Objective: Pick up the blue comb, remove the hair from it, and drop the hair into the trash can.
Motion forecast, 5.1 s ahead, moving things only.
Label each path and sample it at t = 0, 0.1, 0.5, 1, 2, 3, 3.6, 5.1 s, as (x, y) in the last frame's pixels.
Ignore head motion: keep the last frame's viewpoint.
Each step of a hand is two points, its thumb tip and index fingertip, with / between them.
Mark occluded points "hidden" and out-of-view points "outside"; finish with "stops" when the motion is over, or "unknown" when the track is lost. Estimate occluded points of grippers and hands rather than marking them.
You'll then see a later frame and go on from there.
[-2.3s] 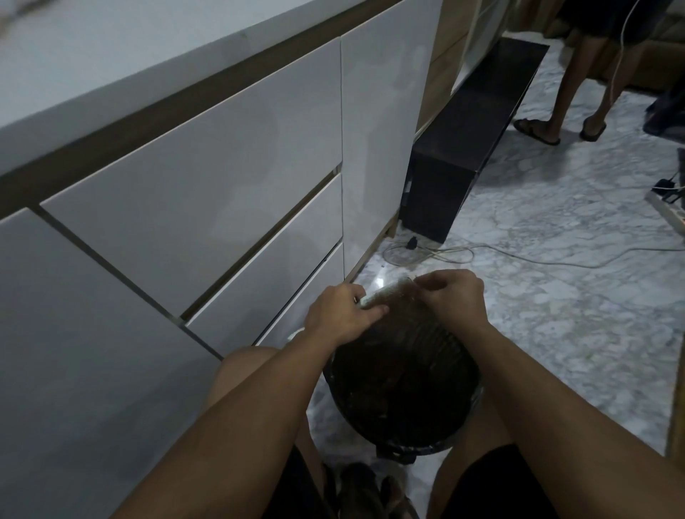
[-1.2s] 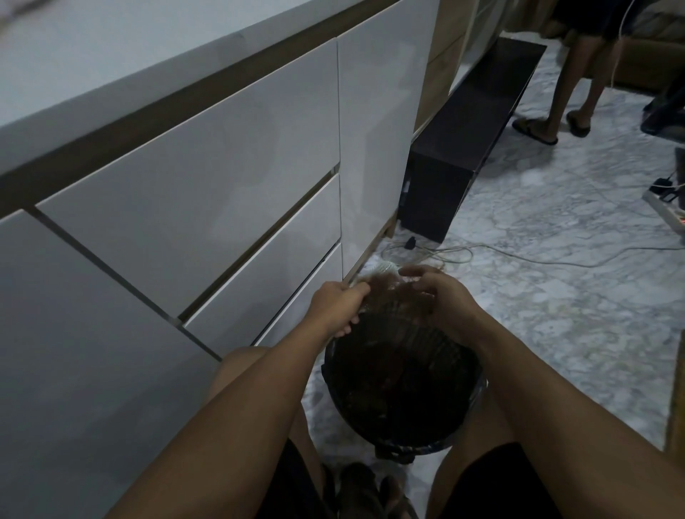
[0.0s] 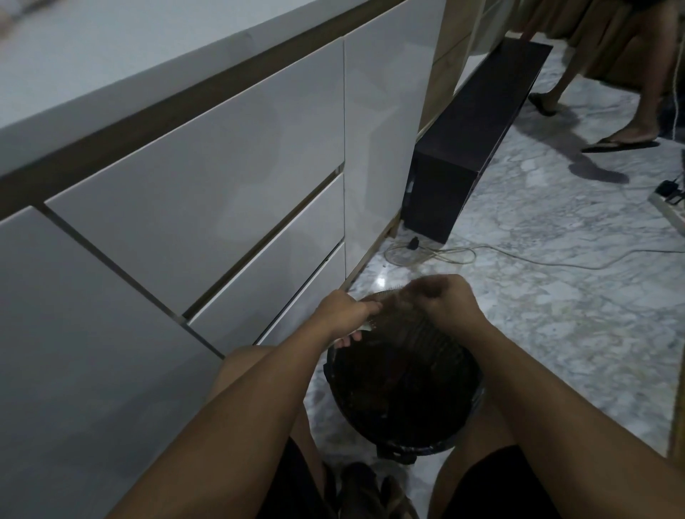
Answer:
light blue comb: (370, 319) (373, 315) (371, 321) (373, 323) (373, 323) (360, 287) (366, 285) (371, 284)
clump of brown hair: (402, 302) (408, 294) (410, 295) (420, 289) (408, 295) (401, 289) (417, 279) (432, 275)
left hand: (379, 305)/(363, 318) (379, 303)/(365, 318) (380, 309)/(364, 326) (378, 311)/(369, 329) (376, 313)/(373, 330) (366, 277)/(360, 301) (378, 288)/(363, 307) (384, 289)/(370, 304)
right hand: (408, 296)/(403, 287) (421, 281)/(421, 275) (421, 293)/(420, 266) (426, 276)/(427, 274) (431, 278)/(428, 276) (417, 295)/(414, 288) (420, 284)/(427, 276) (437, 278)/(434, 275)

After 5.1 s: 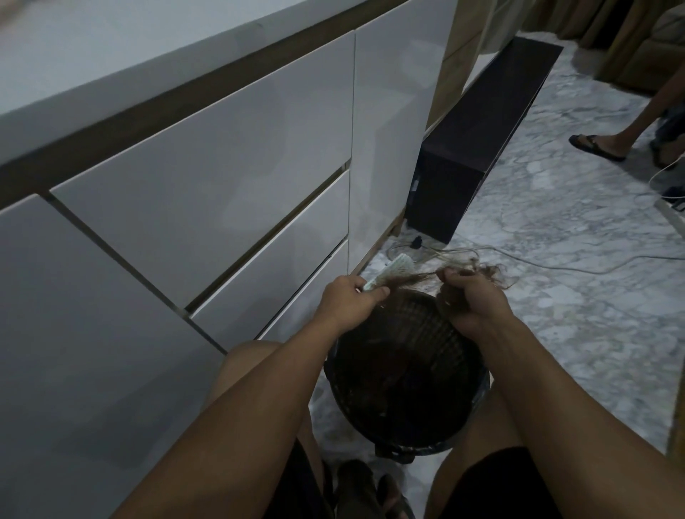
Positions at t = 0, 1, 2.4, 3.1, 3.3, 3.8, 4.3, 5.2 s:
light blue comb: (375, 282) (377, 291) (369, 285) (361, 282) (360, 280) (366, 278) (371, 281) (378, 297)
clump of brown hair: (437, 275) (424, 275) (407, 296) (412, 303) (413, 305) (400, 323) (395, 305) (404, 311)
left hand: (388, 288)/(374, 303) (391, 299)/(375, 305) (383, 291)/(369, 293) (374, 285)/(359, 287) (372, 284)/(357, 285) (377, 281)/(365, 277) (369, 295)/(374, 287) (372, 310)/(380, 310)
right hand: (441, 279)/(439, 275) (428, 278)/(430, 269) (417, 285)/(415, 283) (429, 282)/(431, 285) (431, 289)/(431, 288) (401, 310)/(406, 326) (394, 312)/(403, 294) (403, 295)/(415, 295)

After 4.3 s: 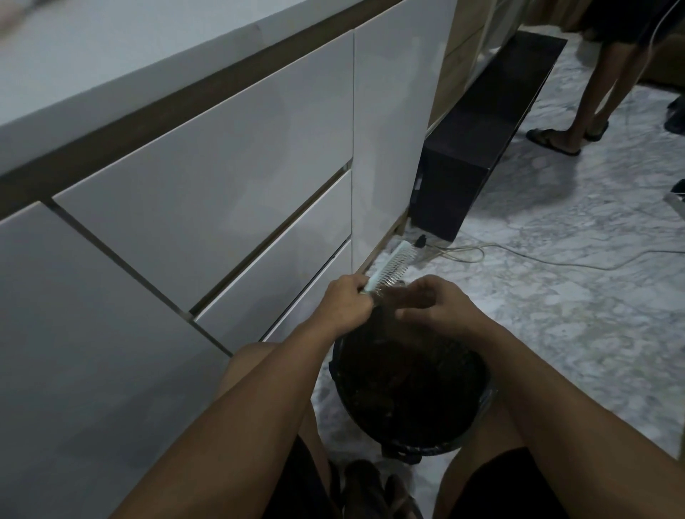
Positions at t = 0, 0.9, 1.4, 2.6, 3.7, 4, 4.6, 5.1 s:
light blue comb: (375, 281) (382, 297) (359, 270) (378, 292) (380, 301) stops
clump of brown hair: (398, 305) (408, 311) (413, 331) (419, 328) hidden hidden hidden hidden
left hand: (372, 295)/(377, 287) (376, 310)/(384, 310) (359, 286)/(362, 279) (372, 310)/(376, 302) (377, 317)/(376, 302) (380, 319)/(377, 302) (383, 319)/(380, 297) (390, 316)/(394, 296)
right hand: (398, 311)/(407, 293) (406, 294)/(419, 295) (422, 334)/(423, 328) (435, 324)/(425, 320) (445, 312)/(435, 299) (443, 310)/(441, 303) (422, 287)/(429, 283) (397, 299)/(423, 264)

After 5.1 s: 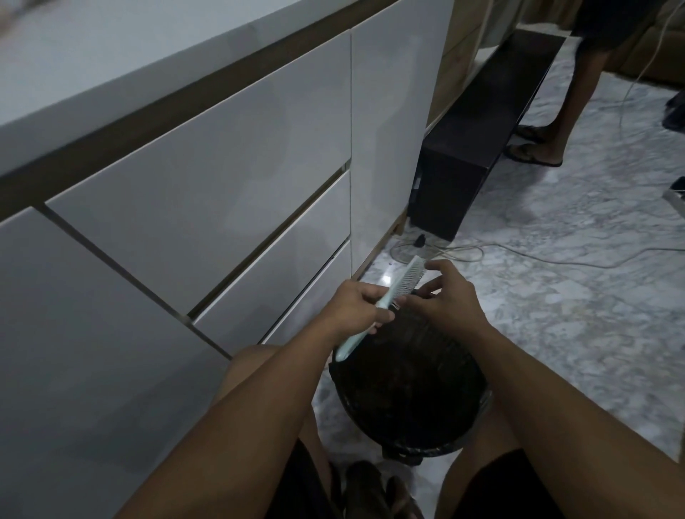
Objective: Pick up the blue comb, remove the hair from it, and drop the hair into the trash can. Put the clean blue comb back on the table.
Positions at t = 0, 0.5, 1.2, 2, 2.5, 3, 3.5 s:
light blue comb: (383, 304) (388, 306) (383, 293) outside outside outside outside
left hand: (390, 317)/(393, 297) (391, 322)/(396, 298) (388, 303)/(385, 286) (183, 35)/(153, 17) outside outside outside
right hand: (396, 300)/(422, 265) (420, 275)/(434, 268) (426, 249)/(427, 244) outside outside outside outside

